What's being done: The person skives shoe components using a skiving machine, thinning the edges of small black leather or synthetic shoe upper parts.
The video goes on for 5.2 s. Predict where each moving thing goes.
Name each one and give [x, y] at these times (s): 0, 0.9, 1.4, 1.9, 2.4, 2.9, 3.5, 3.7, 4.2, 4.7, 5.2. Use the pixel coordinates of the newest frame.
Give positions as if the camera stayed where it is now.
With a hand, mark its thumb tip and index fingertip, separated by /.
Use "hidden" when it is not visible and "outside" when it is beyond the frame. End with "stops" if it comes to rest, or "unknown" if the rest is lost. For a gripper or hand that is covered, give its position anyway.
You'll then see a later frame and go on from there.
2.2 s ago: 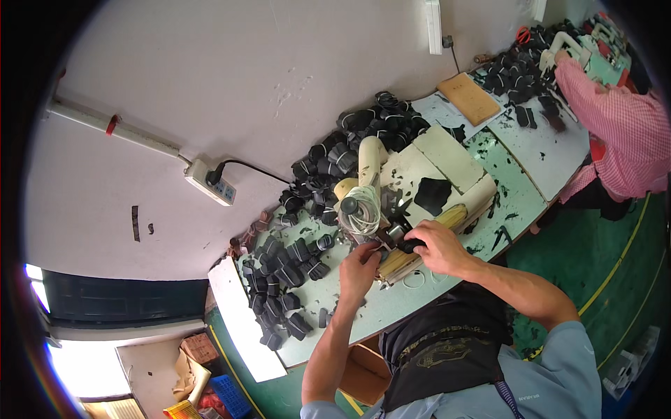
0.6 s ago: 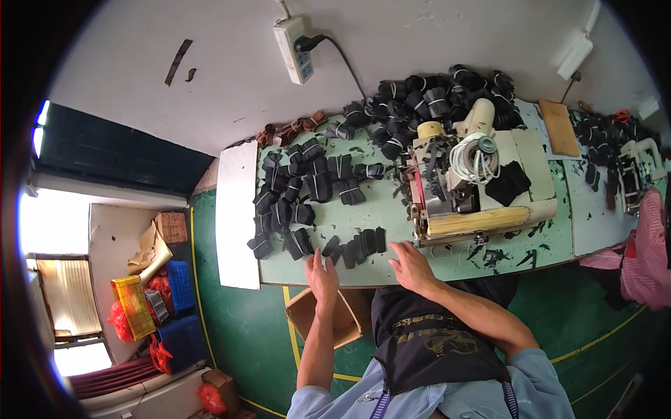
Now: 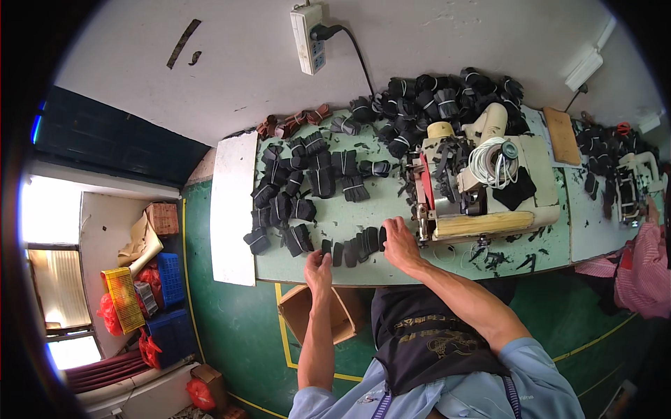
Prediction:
stack of small black leather pieces: [354, 248] [366, 240] [369, 239] [374, 242] [376, 242] [363, 243] [353, 250] [360, 251] [384, 256] [396, 256] [397, 253]
left hand: [328, 254]/[321, 251] [366, 251]/[351, 242] [369, 251]/[358, 237] [371, 252]/[363, 241] [372, 250]/[369, 244] [360, 248]/[356, 242] [349, 255]/[338, 248] [357, 259]/[346, 251] [370, 262]/[360, 254] [385, 264]/[384, 253] [390, 266]/[383, 242]
right hand: [388, 242]/[387, 226] [381, 240]/[380, 226] [378, 243]/[380, 226] [379, 243]/[379, 229] [380, 243]/[379, 234] [393, 233]/[391, 223] [396, 255]/[388, 238] [394, 257]/[385, 240] [393, 258]/[392, 251] [390, 265]/[388, 254] [402, 263]/[391, 239]

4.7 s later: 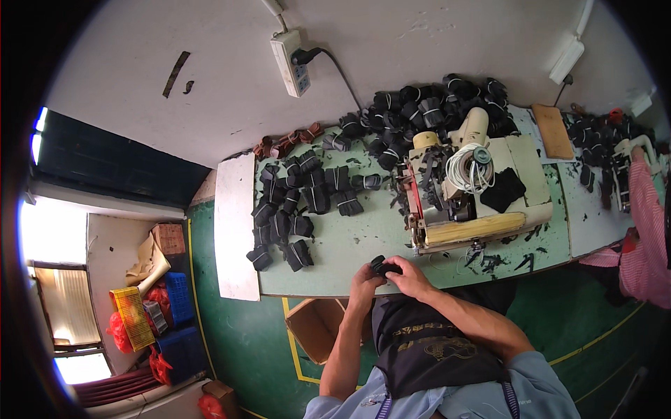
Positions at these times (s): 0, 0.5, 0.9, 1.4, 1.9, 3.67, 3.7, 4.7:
stack of small black leather pieces: [384, 267] [384, 266] [388, 274] [427, 244] [426, 227] [423, 226] [423, 226] [434, 223]
left hand: [381, 275]/[380, 264] [387, 276]/[379, 253] [383, 282]/[378, 265] [418, 241]/[416, 240] [425, 215]/[417, 215] [425, 219]/[419, 217] [426, 218]/[420, 215] [431, 216]/[422, 215]
right hand: [386, 275]/[384, 265] [398, 272]/[385, 250] [393, 279]/[393, 264] [432, 244]/[438, 242] [461, 220]/[464, 208] [460, 222]/[462, 213] stops

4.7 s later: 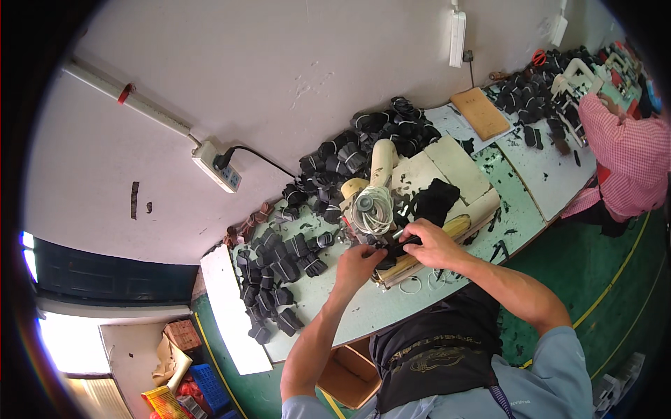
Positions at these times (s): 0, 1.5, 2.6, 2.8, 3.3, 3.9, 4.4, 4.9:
stack of small black leather pieces: [386, 257] [382, 258] [410, 268] [404, 266] [387, 269] [381, 264] [379, 267] [376, 270]
left hand: [382, 252]/[376, 252] [378, 254]/[377, 254] [407, 277]/[410, 261] [401, 277]/[393, 258] [383, 272]/[384, 259] [382, 253]/[382, 256] [378, 257]/[375, 261] [376, 259]/[373, 261]
right hand: [406, 248]/[405, 240] [413, 240]/[412, 232] [414, 278]/[411, 252] [408, 275]/[399, 261] [396, 289]/[391, 294] [409, 246]/[407, 236] [411, 249]/[409, 244] [416, 246]/[413, 240]

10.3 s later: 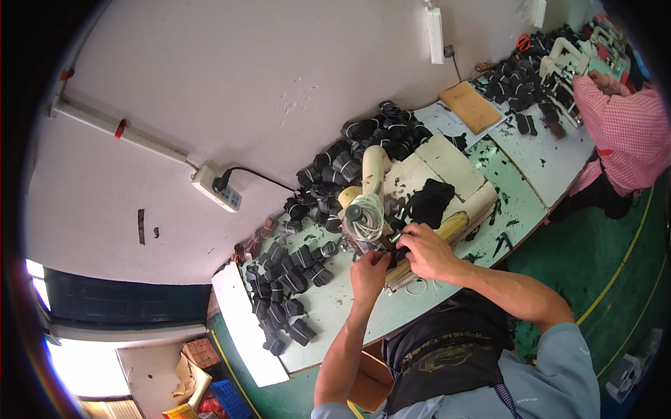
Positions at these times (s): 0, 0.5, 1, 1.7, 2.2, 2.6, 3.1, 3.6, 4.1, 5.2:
bundle of skived black leather pieces: [430, 202] [430, 202] [427, 201] [425, 243] [385, 321] [399, 318] [386, 313] [373, 308] [307, 229] [307, 229]
bundle of black leather pieces: [320, 274] [320, 274] [320, 274] [320, 274] [320, 274] [320, 274] [320, 274] [320, 274] [320, 274] [387, 307]
left hand: [386, 254]/[381, 254] [386, 252]/[383, 251] [373, 273]/[371, 271] [425, 288]/[423, 276] [395, 320]/[395, 320] [410, 322]/[406, 315] [397, 331]/[380, 292] [380, 326]/[381, 313] [304, 258]/[297, 257] [378, 308]/[390, 298]
right hand: [409, 254]/[401, 244] [411, 253]/[402, 245] [428, 227]/[421, 197] [426, 260]/[428, 220] [430, 299]/[428, 294] [413, 304]/[416, 302] [392, 339]/[377, 334] [387, 339]/[387, 330] [418, 217]/[412, 205] [393, 307]/[392, 302]

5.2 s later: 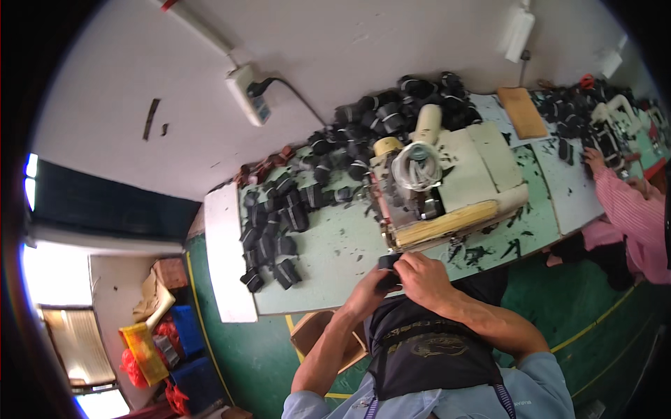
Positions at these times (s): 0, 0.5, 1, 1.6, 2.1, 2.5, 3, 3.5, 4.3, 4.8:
bundle of black leather pieces: [389, 272] [402, 276] [400, 284] [380, 268] [388, 272] [368, 278] [361, 279] [363, 282] [351, 285] [349, 287]
left hand: [382, 270]/[395, 263] [401, 282]/[402, 271] [401, 289]/[394, 286] [373, 266]/[385, 264] [387, 286]/[373, 268] [373, 280]/[374, 276] [366, 284]/[366, 279] [370, 287]/[366, 281] [352, 286]/[355, 280] [348, 286]/[353, 283]
right hand: [399, 273]/[400, 268] [417, 275]/[420, 281] [417, 274]/[419, 271] [408, 277]/[413, 260] [379, 274]/[392, 260] [368, 276]/[381, 264] [369, 278]/[375, 269] [371, 282]/[375, 274] [361, 276]/[352, 263] [354, 281]/[350, 272]

